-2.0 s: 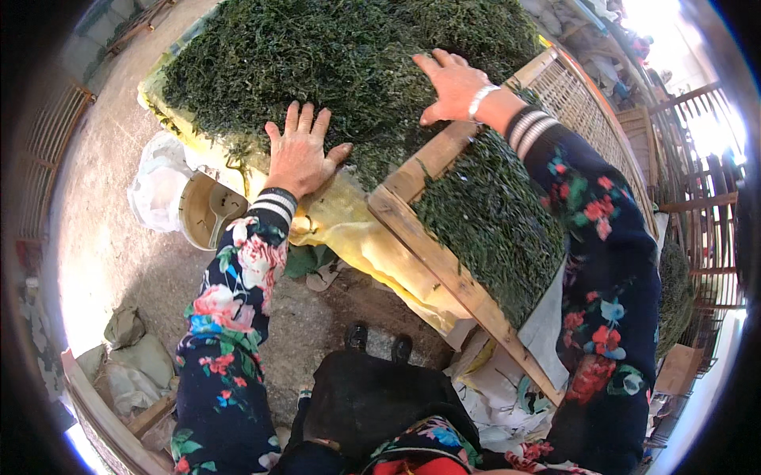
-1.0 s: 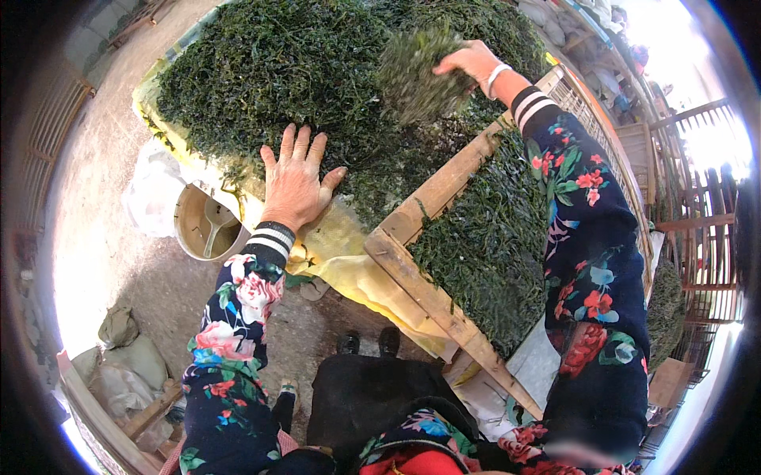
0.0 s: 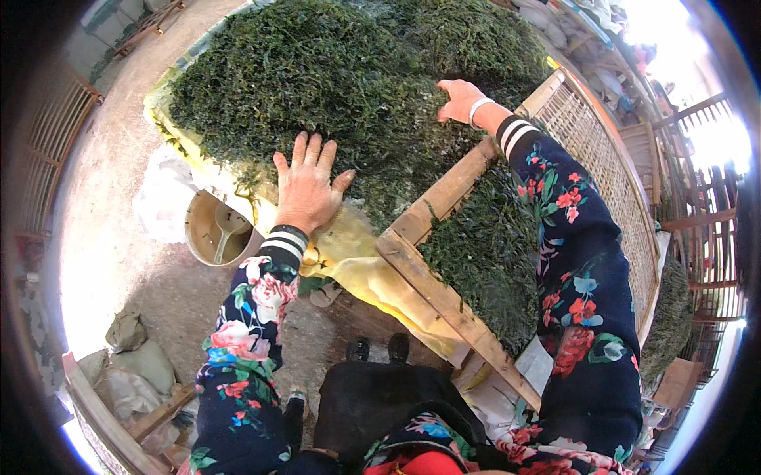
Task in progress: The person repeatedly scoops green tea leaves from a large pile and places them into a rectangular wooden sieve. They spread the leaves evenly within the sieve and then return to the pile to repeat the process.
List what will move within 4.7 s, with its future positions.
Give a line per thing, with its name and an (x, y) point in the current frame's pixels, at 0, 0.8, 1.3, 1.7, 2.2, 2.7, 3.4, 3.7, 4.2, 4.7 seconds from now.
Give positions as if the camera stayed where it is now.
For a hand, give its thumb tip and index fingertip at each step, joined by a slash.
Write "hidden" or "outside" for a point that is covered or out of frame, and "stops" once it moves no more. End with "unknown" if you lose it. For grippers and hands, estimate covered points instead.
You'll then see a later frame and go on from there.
large handful of green leaves: (438, 104) (468, 14) (577, 182) (605, 358) (590, 385) (589, 389) (588, 388) (586, 390) (585, 385) (587, 391)
left hand: (348, 173)/(330, 143) (347, 173)/(329, 143) (310, 162)/(307, 136) (276, 120)/(277, 85) (575, 392)/(602, 376) (578, 382)/(596, 373) (580, 384)/(601, 380) (575, 387)/(583, 385) (580, 377)/(587, 377) (579, 383)/(588, 381)
right hand: (440, 114)/(437, 87) outside (594, 158)/(590, 163) (602, 360)/(612, 339) (590, 384)/(605, 372) (594, 399)/(603, 392) (581, 399)/(594, 389) (575, 411)/(586, 401) (570, 407)/(584, 395) (579, 412)/(592, 401)

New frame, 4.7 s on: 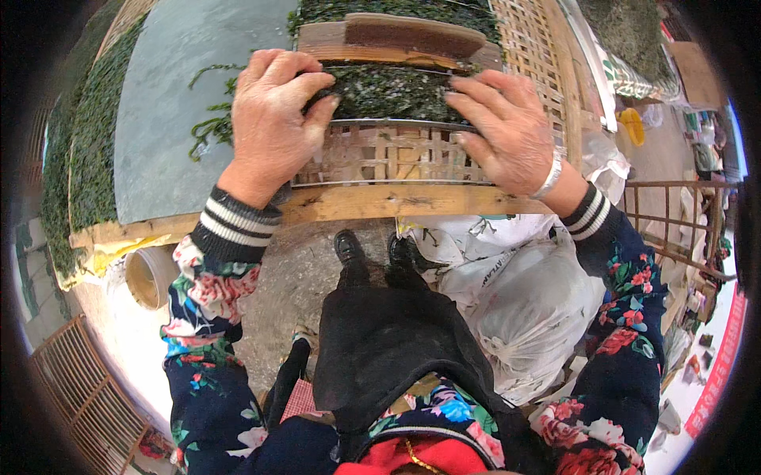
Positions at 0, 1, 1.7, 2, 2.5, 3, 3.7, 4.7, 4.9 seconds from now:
large handful of green leaves: (386, 93) (316, 94) (316, 94) (365, 91) (438, 96) (443, 94) (459, 97) (368, 89) (417, 94)
left hand: (325, 100)/(326, 81) (267, 128)/(263, 115) (263, 159)/(255, 136) (329, 160)/(336, 107) (412, 148)/(421, 96) (417, 148)/(438, 97) (439, 153)/(455, 100) (436, 151)/(457, 98) (381, 132)/(395, 86)
right hand: (467, 136)/(451, 97) (388, 144)/(361, 90) (365, 147)/(330, 103) (421, 140)/(397, 96) (491, 142)/(490, 99) (495, 142)/(487, 109) (495, 143)/(487, 109) (494, 135)/(500, 117) (491, 140)/(495, 118)

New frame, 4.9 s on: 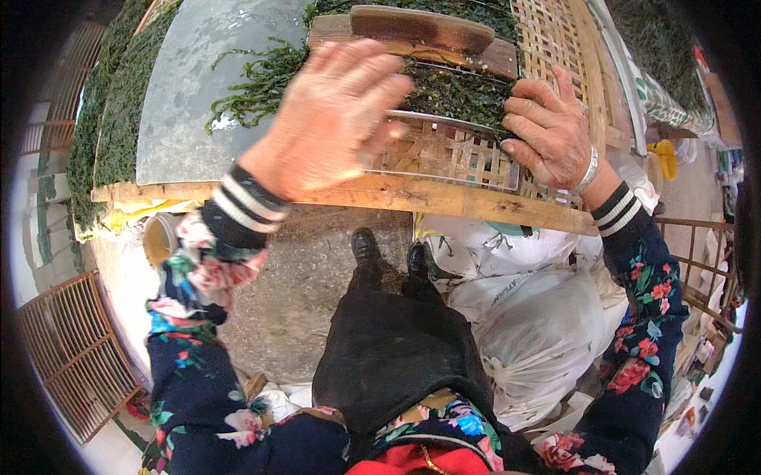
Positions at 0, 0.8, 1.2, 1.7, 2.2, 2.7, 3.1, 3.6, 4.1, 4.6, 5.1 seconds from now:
large handful of green leaves: (428, 91) (425, 87) (470, 96) (415, 90) (410, 88) (410, 88) (405, 87) (425, 90) (444, 94) (385, 84) (388, 83)
left hand: (389, 125)/(403, 81) (352, 115)/(357, 84) (433, 130)/(452, 99) (473, 153)/(502, 110) (475, 157)/(498, 114) (479, 160)/(499, 115) (476, 164)/(467, 132) (480, 137)/(480, 106) (407, 100)/(431, 87) (458, 136)/(488, 105) (453, 136)/(478, 104)
right hand: (505, 146)/(510, 123) (507, 138)/(499, 110) (509, 140)/(504, 112) (530, 135)/(535, 81) (553, 133)/(550, 110) (541, 131)/(538, 103) (551, 82)/(547, 54) (493, 105)/(496, 96) (498, 107)/(498, 99) (485, 110)/(496, 97) (501, 149)/(498, 115)

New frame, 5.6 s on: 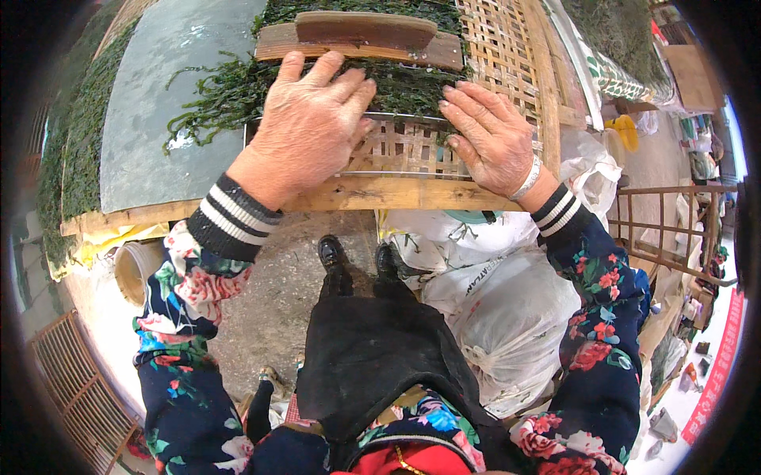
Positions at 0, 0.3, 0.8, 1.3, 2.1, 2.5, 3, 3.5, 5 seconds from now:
large handful of green leaves: (383, 89) (353, 88) (311, 87) (267, 86) (247, 95) (256, 93) (306, 80) (300, 81) (343, 91)
left hand: (356, 122)/(365, 84) (312, 130)/(316, 88) (281, 131)/(280, 90) (230, 153)/(217, 120) (340, 158)/(302, 114) (350, 156)/(303, 124) (361, 152)/(301, 109) (355, 148)/(300, 107) (261, 138)/(273, 100)
right hand: (458, 137)/(446, 107) (455, 136)/(445, 103) (382, 134)/(370, 87) (313, 134)/(286, 92) (247, 89)/(238, 50) (251, 108)/(237, 70) (329, 82)/(319, 50) (314, 81)/(305, 75) (403, 106)/(402, 92)

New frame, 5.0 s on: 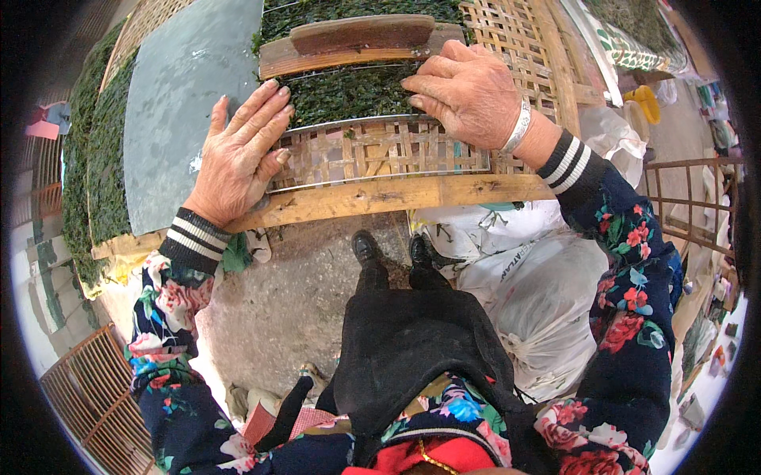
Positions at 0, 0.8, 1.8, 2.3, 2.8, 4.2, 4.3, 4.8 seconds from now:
large handful of green leaves: (353, 94) (361, 95) (352, 94) (371, 92) (361, 92) (347, 92) (347, 91) (399, 93)
left hand: (279, 149)/(285, 111) (277, 147)/(284, 111) (288, 148)/(291, 109) (288, 148)/(295, 108) (292, 148)/(295, 110) (297, 146)/(298, 109) (299, 145)/(299, 107) (219, 184)/(207, 149)
right hand: (415, 103)/(412, 88) (461, 125)/(442, 93) (406, 135)/(394, 96) (458, 142)/(451, 97) (450, 144)/(433, 86) (410, 130)/(401, 93) (411, 129)/(401, 92) (522, 113)/(523, 83)

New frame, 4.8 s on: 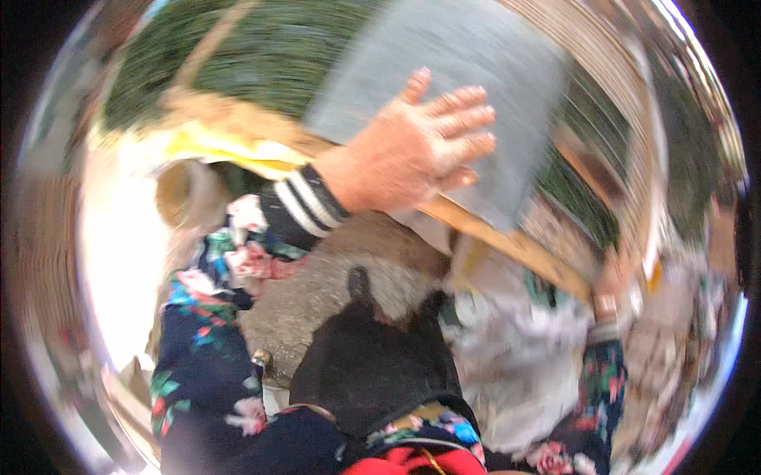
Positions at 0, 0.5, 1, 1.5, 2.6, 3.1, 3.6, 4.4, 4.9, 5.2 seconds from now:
wooden press block with handle: (591, 170) (591, 170) (591, 170) (591, 170) (591, 170) (606, 177) (600, 204) (564, 195) (564, 193) (583, 201)
small pinch of green leaves: hidden hidden (181, 89) (170, 27) (581, 218) hidden hidden hidden hidden hidden
left hand: (453, 172)/(487, 142) (188, 102)/(172, 103) (182, 82)/(177, 82) (150, 6)/outside (573, 220)/(588, 208) (600, 186)/(616, 166) (595, 202)/(605, 190) (557, 191)/(571, 180) (563, 201)/(572, 182) (581, 206)/(587, 186)
right hand: (605, 251)/(615, 232) (618, 255)/(631, 246) (623, 264)/(632, 258) (602, 265)/(617, 248) (599, 237)/(608, 224) (599, 237)/(607, 225) (613, 244)/(617, 231) (610, 243)/(614, 232) (581, 243)/(601, 228) (583, 241)/(596, 223)

